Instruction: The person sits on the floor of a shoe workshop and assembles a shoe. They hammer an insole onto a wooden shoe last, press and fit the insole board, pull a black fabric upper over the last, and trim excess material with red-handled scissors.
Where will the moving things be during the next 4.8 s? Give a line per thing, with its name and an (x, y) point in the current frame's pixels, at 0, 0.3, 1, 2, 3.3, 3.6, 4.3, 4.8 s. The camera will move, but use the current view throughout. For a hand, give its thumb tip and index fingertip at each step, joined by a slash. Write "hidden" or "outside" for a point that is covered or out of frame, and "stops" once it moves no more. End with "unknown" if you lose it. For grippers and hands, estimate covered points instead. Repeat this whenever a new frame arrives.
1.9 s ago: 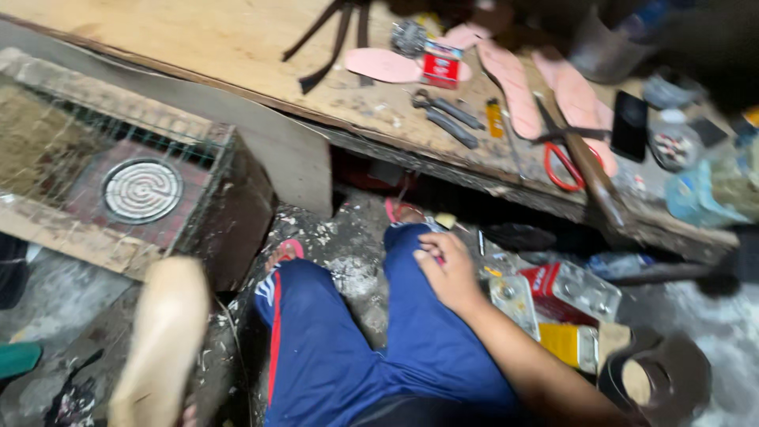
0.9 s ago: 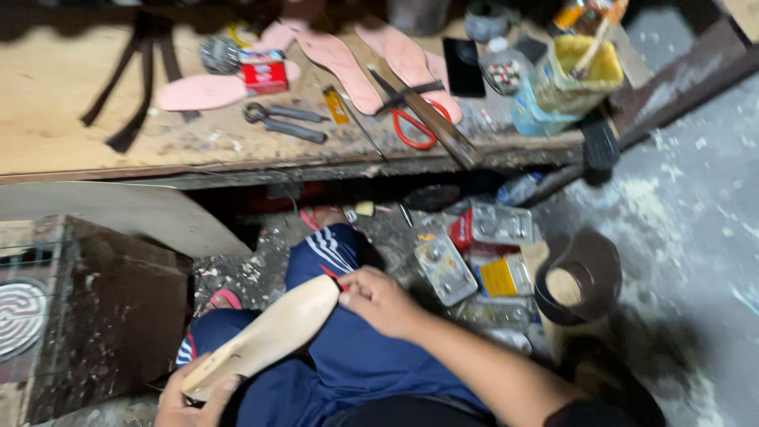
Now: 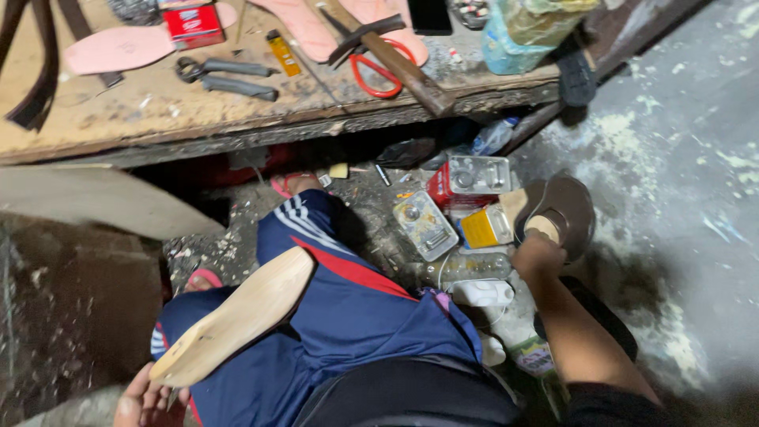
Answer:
nested pair of black shoe uppers: (557, 219) (559, 218) (383, 214) (308, 288) (565, 217) (556, 216) (550, 225) (550, 225)
single black shoe upper: (595, 320) (595, 320) (595, 320) (595, 320) (595, 320) (595, 320) (571, 321) (379, 233)
left hand: (116, 382)/(152, 348) (120, 410)/(146, 377) (260, 383)/(263, 341) (277, 371)/(290, 327) (291, 356)/(308, 327) (292, 351)/(309, 325) (281, 346)/(300, 323) (322, 389)/(329, 331)
right hand: (506, 244)/(530, 232) (508, 248)/(525, 236) (423, 315)/(406, 301) (363, 394)/(331, 362) (511, 245)/(527, 232) (529, 251)/(550, 233) (534, 312)/(546, 294) (406, 329)/(409, 292)

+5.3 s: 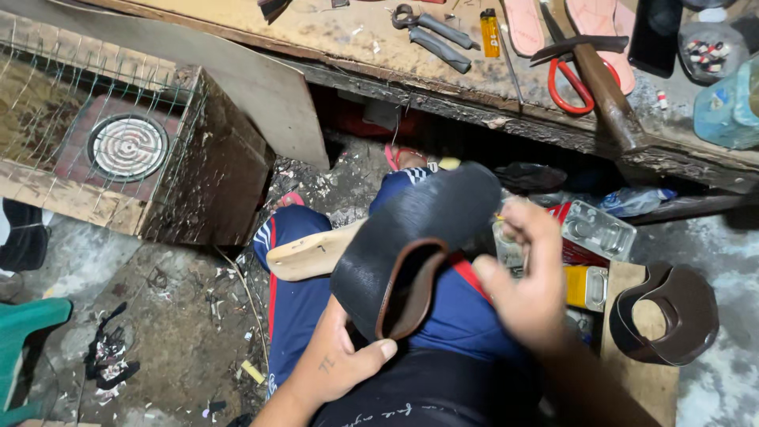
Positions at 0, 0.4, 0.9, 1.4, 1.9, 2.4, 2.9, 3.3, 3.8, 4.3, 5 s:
single black shoe upper: (406, 247) (406, 242) (403, 259) (403, 275) (392, 244) (346, 255) (351, 254) (360, 269) (346, 273) (354, 260) (379, 261)
left hand: (391, 346)/(375, 271) (362, 318)/(332, 255) (351, 326)/(327, 260) (352, 332)/(321, 264) (387, 353)/(408, 304) (358, 315)/(372, 276) (380, 334)/(391, 295) (374, 333)/(384, 294) (372, 328)/(383, 296) (385, 335)/(397, 299) (250, 289)/(320, 240)
right hand: (483, 262)/(507, 218) (521, 229)/(518, 217) (477, 276)/(466, 242) (478, 269)/(467, 259) (432, 321)/(407, 263) (412, 292)/(419, 270) (416, 288)/(416, 284) (431, 283)/(437, 282) (423, 301)/(436, 282) (427, 288)/(437, 283) (450, 296)/(421, 282)

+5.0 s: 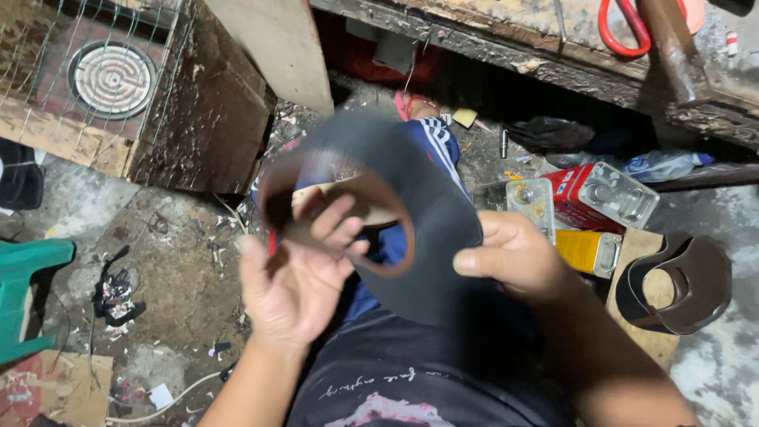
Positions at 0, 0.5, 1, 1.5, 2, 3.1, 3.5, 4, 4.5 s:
single black shoe upper: (385, 213) (396, 235) (400, 230) (392, 236) (386, 232) (375, 224) (375, 223) (366, 213) (334, 200)
wooden-handled hammer: (676, 47) (676, 47) (676, 47) (666, 8) outside outside stops
pink and brown insole: outside outside outside outside outside outside outside (613, 21) (535, 99)
left hand: (239, 238)/(319, 188) (313, 238)/(330, 216) (350, 274)/(331, 222) (339, 275)/(333, 224) (330, 265)/(331, 222) (317, 246)/(323, 207) (314, 247)/(319, 207) (340, 266)/(308, 222) (276, 252)/(283, 220)
right hand: (462, 256)/(431, 240) (504, 167)/(462, 177) (484, 184)/(476, 164) (653, 68)/(709, 45) (562, 25)/(596, 6) outside outside (527, 167)/(530, 142) (532, 163)/(493, 145)

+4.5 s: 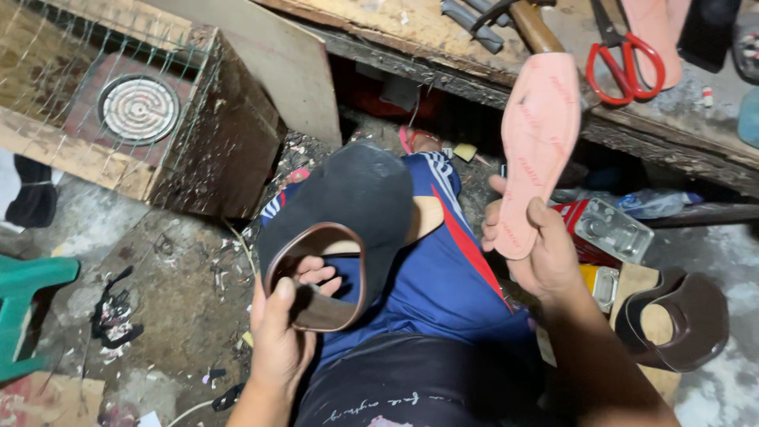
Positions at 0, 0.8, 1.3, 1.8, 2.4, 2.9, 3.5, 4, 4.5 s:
nested pair of black shoe uppers: (674, 320) (674, 320) (674, 320) (674, 320) (690, 323) (624, 242) (602, 215) (567, 204) (563, 197)
single black shoe upper: (344, 231) (327, 233) (241, 224) (272, 220) (256, 216) (281, 212) stops
pink and brown insole: (537, 148) (496, 179) (481, 228) (426, 321) (432, 312) stops
left hand: (287, 281)/(294, 249) (270, 286)/(289, 256) (196, 291)/(243, 260) (210, 254)/(249, 228) (215, 237)/(246, 227) (228, 255)/(270, 245) (224, 249)/(266, 237) stops
right hand: (534, 202)/(496, 183) (474, 243)/(476, 219) (477, 274)/(475, 253) (485, 292)/(477, 282) (639, 316)/(660, 316) outside/(669, 237) (649, 276)/(629, 215) (596, 269)/(590, 216) (652, 251)/(585, 202)

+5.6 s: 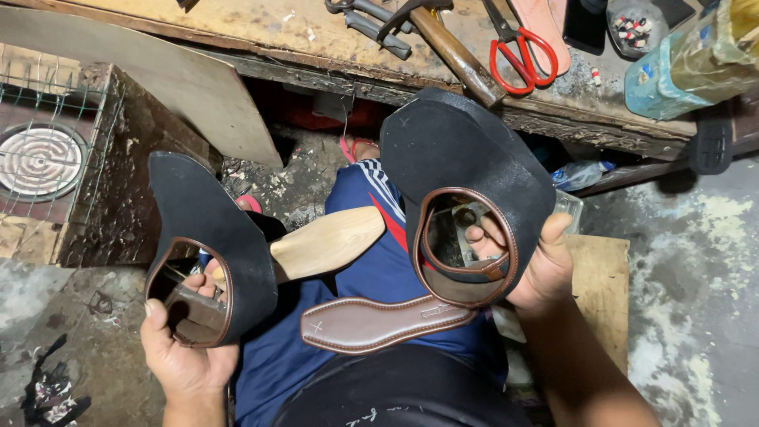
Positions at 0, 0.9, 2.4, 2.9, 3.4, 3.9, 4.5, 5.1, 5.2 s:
nested pair of black shoe uppers: (468, 190) (452, 183) (433, 188) (515, 152) (451, 169) (342, 196) (233, 193) (212, 191) (208, 192)
single black shoe upper: (213, 249) (218, 247) (220, 253) (218, 252) (203, 253) (113, 318) (45, 314) (8, 310) (8, 310)
pink and brown insole: (385, 323) (385, 323) (385, 323) (385, 323) (385, 323) (385, 323) (384, 319) (430, 21) (434, 9)
left hand: (147, 302)/(200, 277) (154, 305)/(200, 278) (158, 305)/(196, 283) (152, 306)/(196, 281) (143, 314)/(190, 281) (139, 333)/(206, 291) (79, 324)/(164, 281) (116, 302)/(147, 286) (112, 305)/(139, 283)
right hand: (566, 217)/(506, 192) (524, 217)/(485, 187) (451, 277)/(434, 208) (501, 248)/(505, 169) (473, 257)/(460, 187) (417, 287)/(395, 270) (462, 308)/(457, 303) (457, 80)/(450, 70) (454, 70)/(444, 56)

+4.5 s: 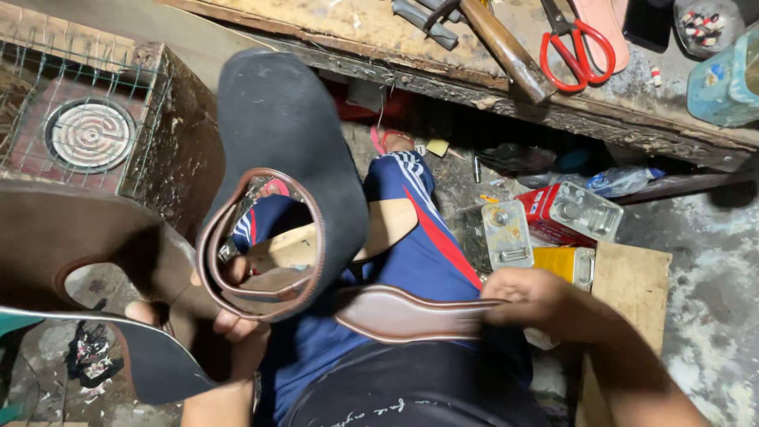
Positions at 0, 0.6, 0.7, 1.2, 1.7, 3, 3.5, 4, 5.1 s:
nested pair of black shoe uppers: (285, 184) (266, 183) (263, 185) (263, 183) (258, 182) (302, 155) (277, 133) (301, 145) (283, 214)
single black shoe upper: (107, 285) (77, 279) (78, 279) (86, 267) (72, 267) (246, 222) (315, 241) (328, 257) (188, 289)
pink and brown insole: (413, 316) (488, 14) (494, 3) (488, 7) stops
pink and brown insole: (602, 31) (602, 31) (602, 31) (602, 31) (602, 31) (553, 95) (407, 213) (400, 210) (389, 209)
black smartphone: (649, 24) (649, 24) (649, 24) (649, 24) outside hidden hidden (624, 27) (624, 27)
left hand: (134, 297)/(211, 262) (168, 279)/(197, 266) (165, 282)/(190, 264) (166, 283)/(195, 264) (162, 289)/(189, 259) (189, 283)/(220, 268) (273, 320)/(251, 261) (264, 334)/(257, 286) (151, 323)/(184, 278)
right hand: (494, 312)/(488, 306) (509, 79)/(502, 67) (507, 68)/(497, 52) (557, 84)/(561, 73) (618, 30)/(632, 33) (534, 154)/(537, 150) (469, 233)/(466, 213) (457, 240)/(454, 222) (437, 255)/(440, 215)

